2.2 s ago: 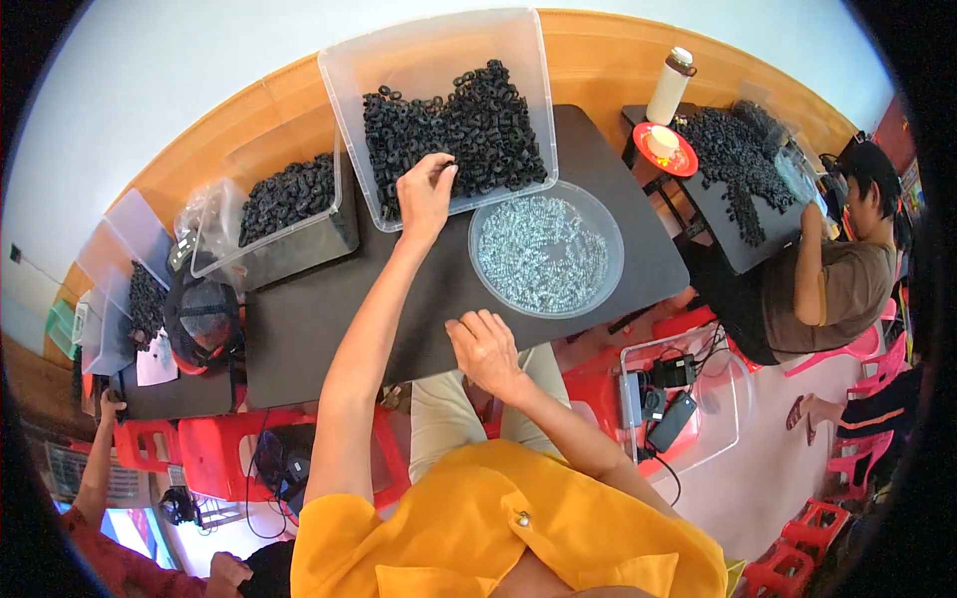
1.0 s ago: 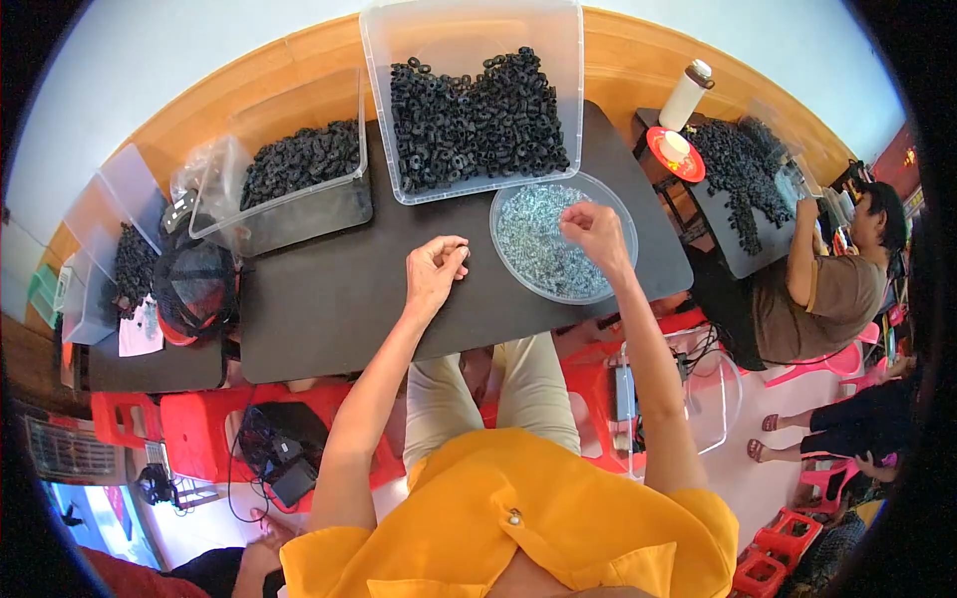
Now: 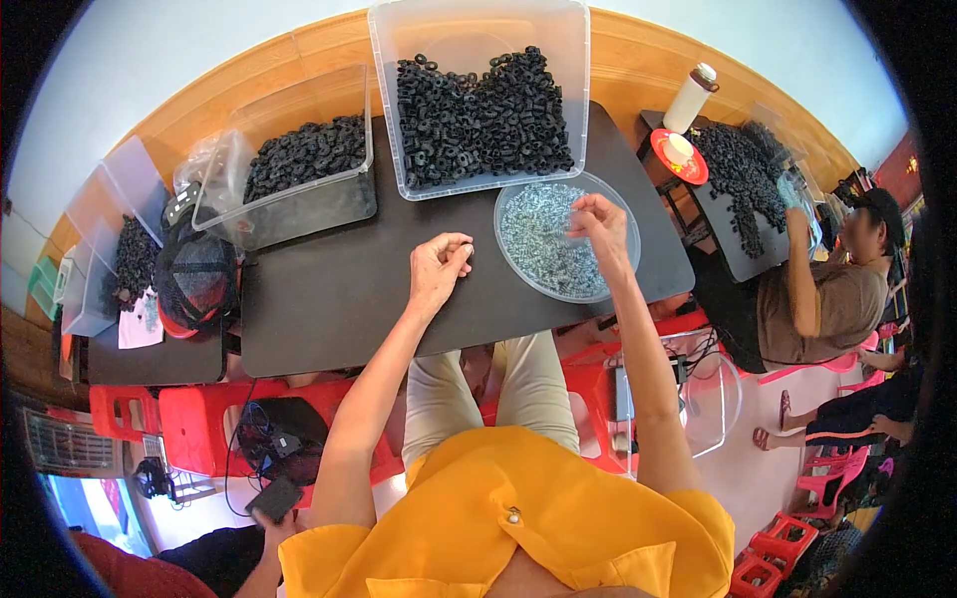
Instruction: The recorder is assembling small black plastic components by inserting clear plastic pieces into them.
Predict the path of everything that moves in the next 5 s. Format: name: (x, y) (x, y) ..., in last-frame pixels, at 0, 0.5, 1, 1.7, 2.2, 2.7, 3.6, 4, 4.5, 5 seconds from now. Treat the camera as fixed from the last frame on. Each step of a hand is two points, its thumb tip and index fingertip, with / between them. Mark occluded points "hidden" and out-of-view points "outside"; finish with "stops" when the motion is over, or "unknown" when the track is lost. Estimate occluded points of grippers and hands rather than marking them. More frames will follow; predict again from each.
right hand: (576, 215)/(574, 210) (598, 230)/(593, 222) (577, 235)/(573, 228) (598, 234)/(592, 228) (594, 236)/(590, 230) (586, 237)/(582, 230) (586, 235)/(582, 229) (596, 222)/(592, 217) (501, 240)/(498, 238) (480, 248)/(482, 239)

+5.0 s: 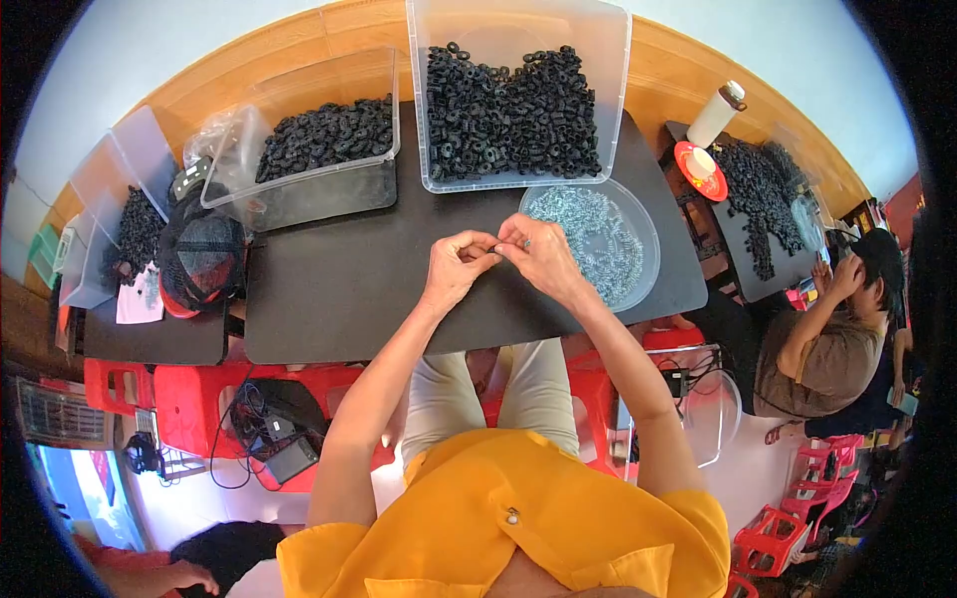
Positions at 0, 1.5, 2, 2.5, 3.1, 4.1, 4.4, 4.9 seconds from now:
small black plastic plunger: hidden hidden (499, 218) (497, 240) (499, 240) hidden hidden hidden
right hand: (501, 247)/(504, 238) (513, 125)/(514, 120) (506, 218)/(502, 216) (502, 243)/(502, 236) (504, 241)/(505, 237) (512, 257)/(512, 254) stops

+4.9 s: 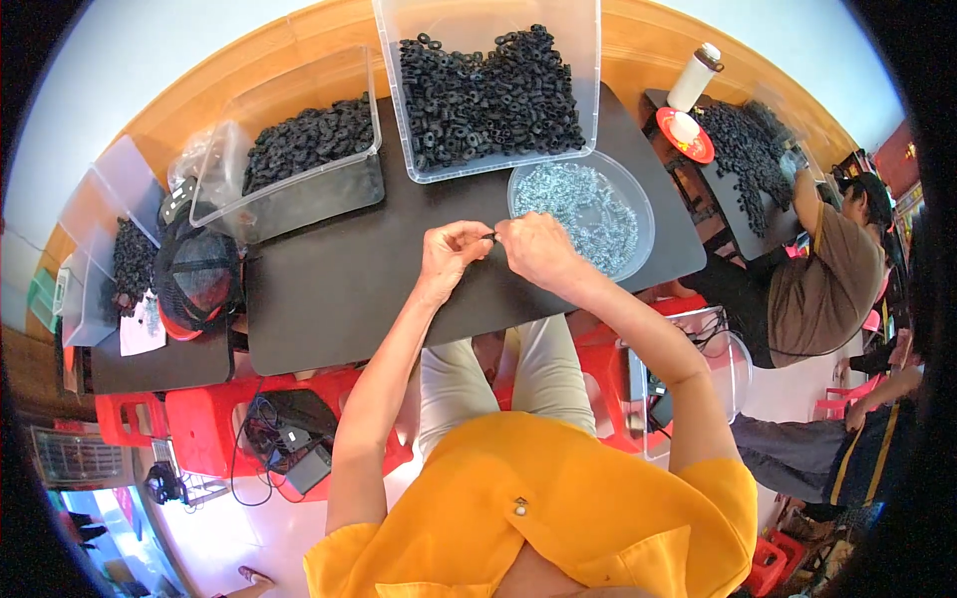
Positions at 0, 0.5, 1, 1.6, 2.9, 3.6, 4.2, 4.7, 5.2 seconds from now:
left hand: (489, 241)/(490, 234) (489, 239)/(488, 231) (485, 236)/(484, 230) (473, 226)/(474, 221) (476, 227)/(477, 224) (480, 230)/(482, 232) (485, 237)/(482, 227) stops
right hand: (506, 240)/(509, 238) (502, 233)/(507, 244) (496, 246)/(498, 234) (483, 237)/(484, 217) (480, 235)/(477, 208) (485, 241)/(481, 215) (497, 225)/(491, 221) (488, 239)/(495, 227) (493, 245)/(490, 230)

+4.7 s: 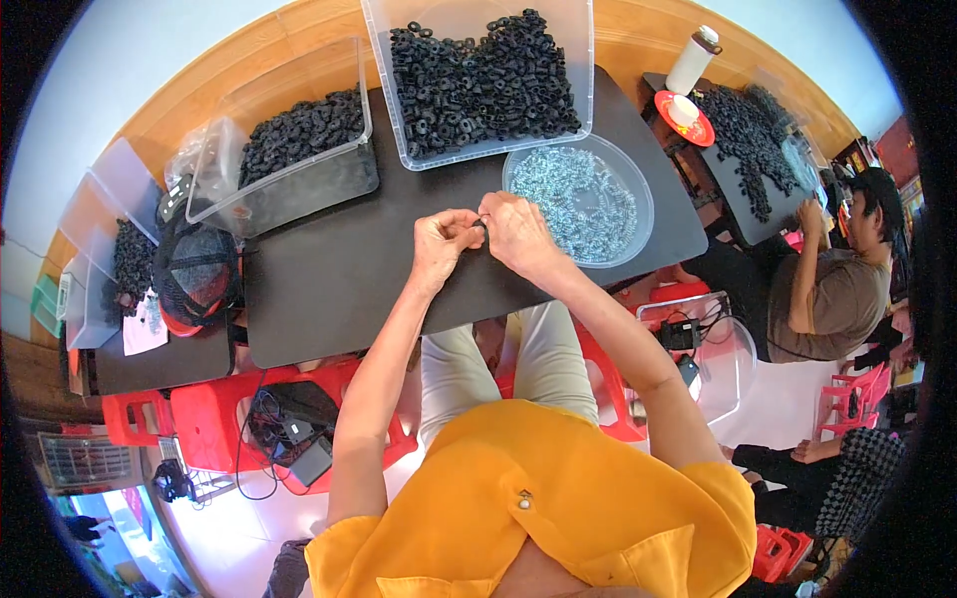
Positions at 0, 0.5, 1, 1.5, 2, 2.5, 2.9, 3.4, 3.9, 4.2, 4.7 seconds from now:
black plastic ring-shaped housing: hidden hidden hidden hidden hidden hidden hidden (471, 156) (478, 207) (479, 203) (487, 205)
left hand: (481, 229)/(479, 221) (480, 225)/(475, 219) (476, 223)/(474, 218) (473, 216)/(471, 211) (300, 132)/(294, 127) (414, 111)/(415, 103) (483, 109)/(479, 96) (466, 156)/(467, 153) (475, 204)/(476, 199) (474, 202)/(477, 194) (484, 211)/(486, 200)
right hand: (485, 225)/(491, 212) (489, 231)/(487, 216) (483, 232)/(482, 223) (476, 223)/(477, 201) (467, 276)/(468, 252) (468, 278)/(468, 272) (467, 285)/(467, 278) (514, 274)/(513, 269) (594, 191)/(596, 188) (596, 183)/(597, 182) (506, 199)/(502, 194)

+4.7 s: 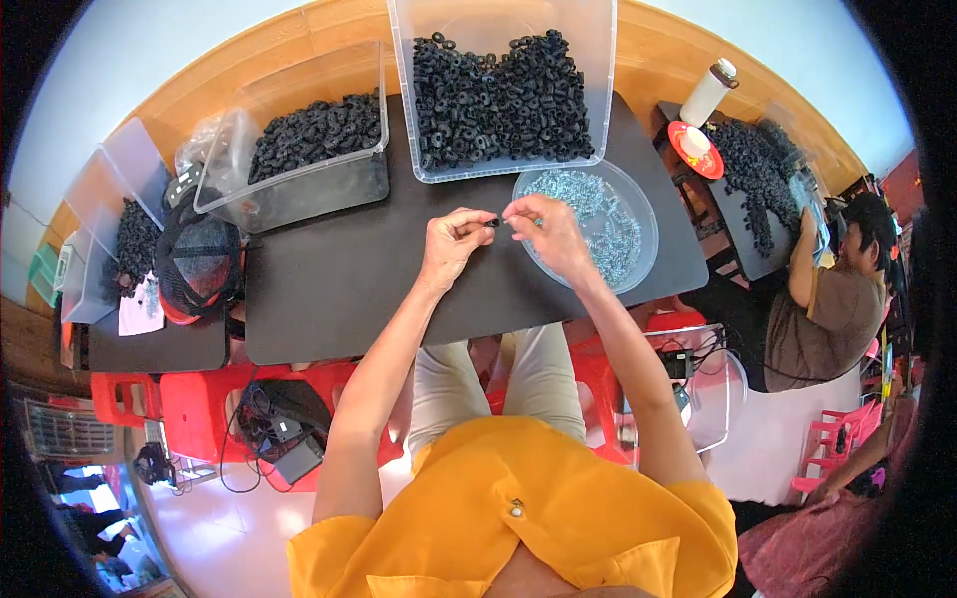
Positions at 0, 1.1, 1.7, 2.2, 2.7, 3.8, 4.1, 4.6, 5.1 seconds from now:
small black plastic plunger: hidden hidden hidden (540, 109) (509, 207) (503, 220) (502, 222) hidden hidden
right hand: (513, 219)/(509, 214) (534, 129)/(539, 126) (527, 126)/(530, 122) (539, 114)/(534, 107) (516, 206)/(508, 202) (510, 222)/(507, 216) (509, 224)/(509, 219) (504, 221)/(505, 217) (494, 234)/(494, 219)

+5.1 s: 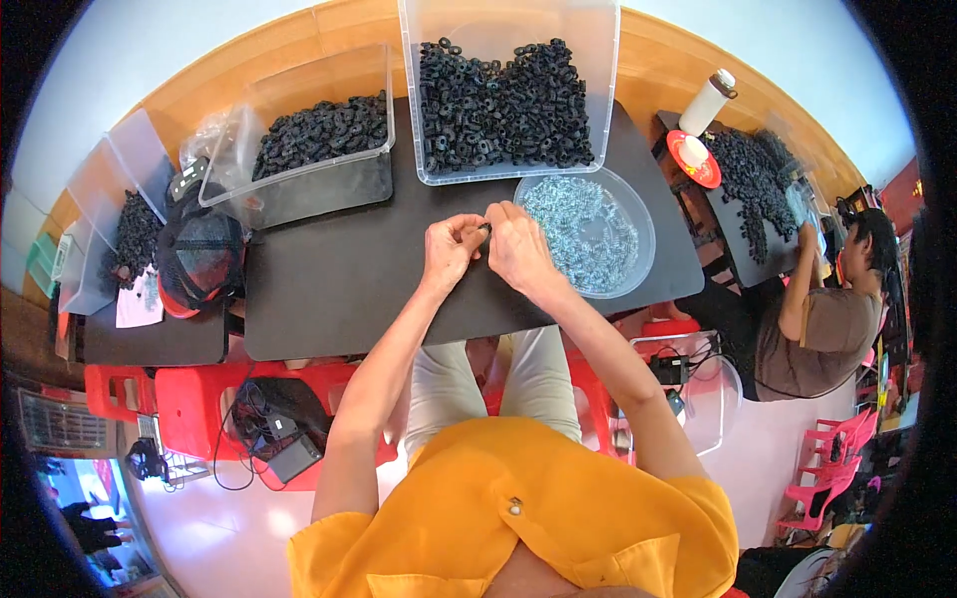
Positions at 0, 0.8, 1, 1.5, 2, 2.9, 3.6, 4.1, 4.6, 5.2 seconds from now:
black plastic ring-shaped housing: (484, 229) (396, 158) (370, 139) (303, 91) hidden hidden hidden hidden hidden hidden
left hand: (483, 229)/(484, 224) (475, 229)/(479, 221) (481, 224)/(481, 217) (303, 99)/(296, 90) (466, 139)/(468, 131) (477, 148)/(480, 144) (480, 229)/(482, 222) unknown
right hand: (494, 236)/(495, 222) (484, 242)/(480, 226) (483, 236)/(481, 210) (470, 294)/(469, 277) (471, 295)/(472, 284) (470, 302)/(470, 295) (596, 244)/(596, 233) (583, 242)/(580, 235) (611, 210)/(608, 204) (598, 241)/(596, 236)

